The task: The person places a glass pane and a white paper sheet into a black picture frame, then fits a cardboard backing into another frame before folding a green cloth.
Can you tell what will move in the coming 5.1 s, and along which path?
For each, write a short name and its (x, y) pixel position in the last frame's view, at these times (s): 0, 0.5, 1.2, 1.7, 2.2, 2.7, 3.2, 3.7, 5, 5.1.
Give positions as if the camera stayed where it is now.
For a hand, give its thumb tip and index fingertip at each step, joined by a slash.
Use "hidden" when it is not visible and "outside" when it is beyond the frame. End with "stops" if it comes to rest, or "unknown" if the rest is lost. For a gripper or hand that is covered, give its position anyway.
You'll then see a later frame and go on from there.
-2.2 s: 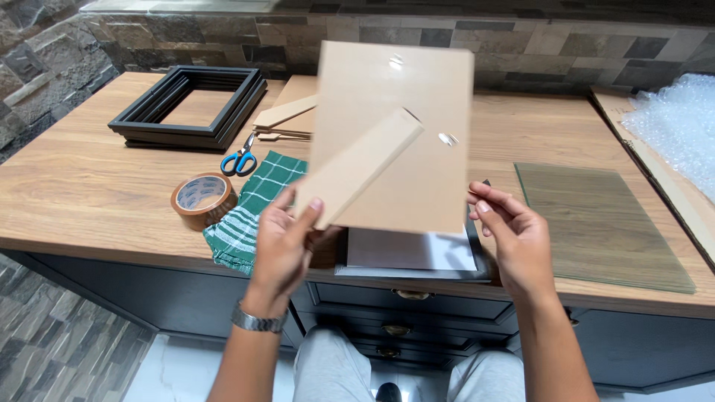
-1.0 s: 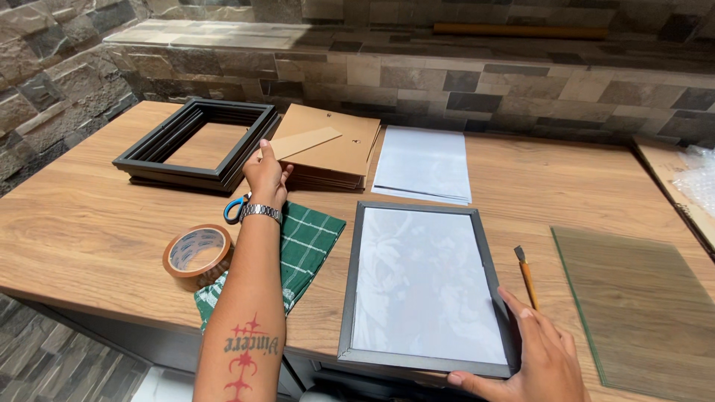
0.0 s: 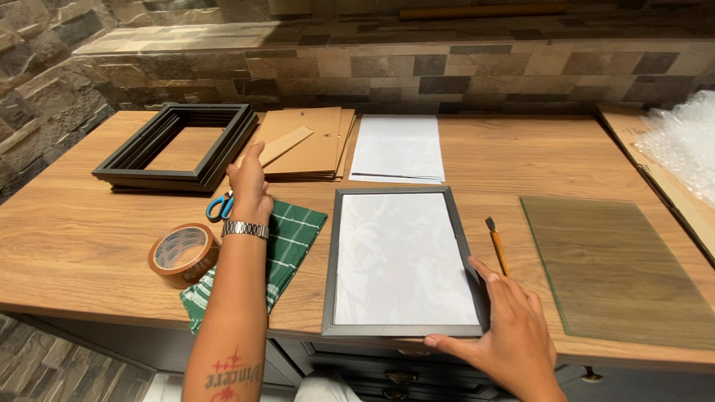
white paper sheet: (400, 254) (402, 253) (404, 247) (401, 241) (405, 238) (409, 196) (390, 149) stops
left hand: (260, 143)/(252, 158) (372, 223)/(354, 200) (373, 216)/(372, 188) (357, 211)/(326, 154) (360, 207)/(354, 175) (357, 197)/(350, 177) (345, 147)/(341, 138) (363, 164)/(356, 146) (345, 221)/(333, 217) (345, 220)/(333, 212)
right hand: (429, 343)/(475, 261) (429, 343)/(471, 266) (430, 343)/(468, 270) (433, 341)/(471, 266) (459, 262)/(457, 251) (457, 205)/(461, 203) (435, 168)/(435, 162) (430, 154)/(436, 145) (450, 227)/(463, 215) (455, 228)/(464, 216)

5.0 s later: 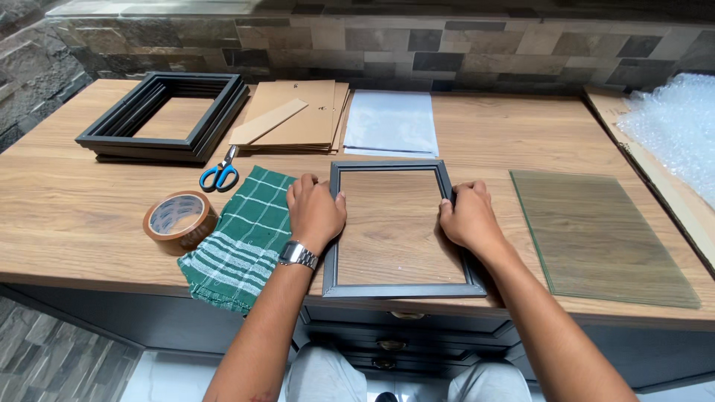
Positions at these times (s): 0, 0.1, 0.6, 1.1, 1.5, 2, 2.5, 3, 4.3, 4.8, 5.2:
clear glass pane: (395, 223) (397, 224) (404, 207) (401, 209) (401, 207) (401, 204) (401, 200) (401, 211) (401, 208) (402, 188) (407, 176)
black picture frame: (395, 226) (396, 225) (403, 210) (401, 212) (402, 210) (402, 208) (402, 209) (401, 213) (396, 223) stops
left hand: (342, 194)/(329, 191) (341, 194)/(329, 186) (345, 177)/(334, 161) (328, 168)/(322, 148) (345, 171)/(338, 149) (340, 166)/(336, 145) (345, 164)/(334, 140) (358, 173)/(341, 147) (358, 176)/(340, 148) (345, 169)/(334, 136) (334, 166)/(330, 136)
right hand: (444, 201)/(455, 190) (449, 202)/(457, 191) (463, 190)/(468, 174) (466, 178)/(469, 175) (459, 172)/(467, 155) (451, 180)/(465, 149) (446, 181)/(463, 143) (447, 186)/(461, 152) (446, 190)/(461, 153) (456, 183)/(473, 147) (457, 205)/(451, 196)

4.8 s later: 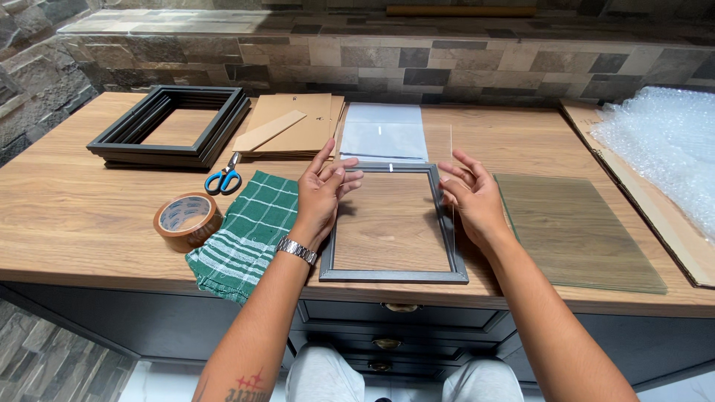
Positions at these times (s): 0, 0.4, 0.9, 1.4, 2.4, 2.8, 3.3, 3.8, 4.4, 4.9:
clear glass pane: (393, 185) (396, 172) (403, 171) (428, 154) (565, 227) stops
left hand: (341, 170)/(331, 140) (332, 165)/(328, 139) (329, 191)/(337, 171) (346, 293)/(335, 233) (516, 238)/(507, 214) (540, 237)/(514, 225) (542, 248)/(515, 233) (510, 237)/(488, 194) (343, 233)/(318, 214) (340, 236)/(326, 218)
right hand: (442, 182)/(457, 150) (443, 201)/(438, 193) (450, 212)/(446, 206) (478, 192)/(475, 188) (630, 216)/(631, 213) (622, 224)/(625, 219) (622, 233)/(623, 226) (619, 229)/(622, 230) (459, 230)/(464, 211) (446, 240)/(454, 222)

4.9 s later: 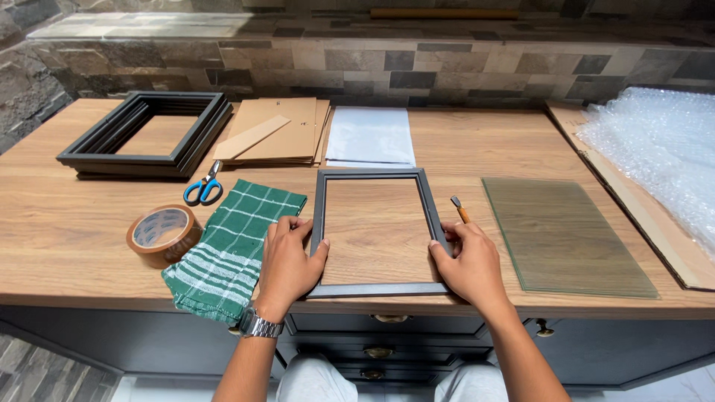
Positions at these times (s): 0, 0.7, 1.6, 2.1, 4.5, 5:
black picture frame: (375, 229) (381, 209) (383, 181) (169, 92) (153, 126) (153, 121)
left hand: (326, 245)/(311, 226) (314, 232)/(304, 204) (296, 243)/(296, 214) (104, 154)/(99, 147) (78, 135)/(68, 137) (78, 134)/(71, 135)
right hand: (435, 246)/(442, 227) (446, 240)/(451, 217) (471, 233)/(467, 197) (414, 272)/(408, 257) unknown

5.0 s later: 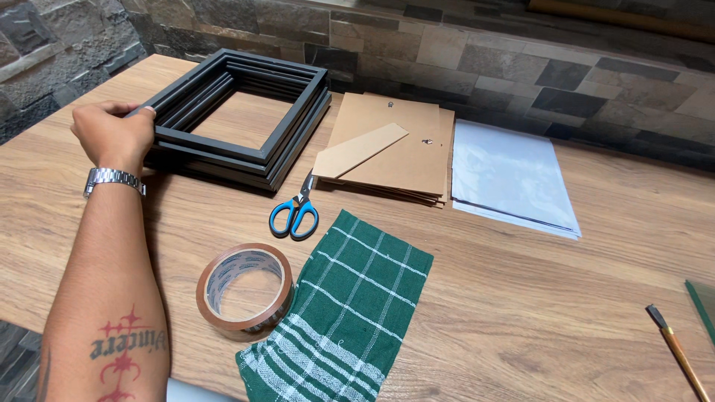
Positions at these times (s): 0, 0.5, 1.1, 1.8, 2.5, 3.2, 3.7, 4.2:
black picture frame: (231, 100) (228, 100) (268, 126) stops
green checked cloth: (346, 307) (346, 307) (346, 307) (400, 358) outside outside outside outside
left hand: (146, 107)/(139, 106) (129, 100)/(128, 101) (369, 300)/(374, 285) (431, 365)/(440, 343) outside outside outside outside

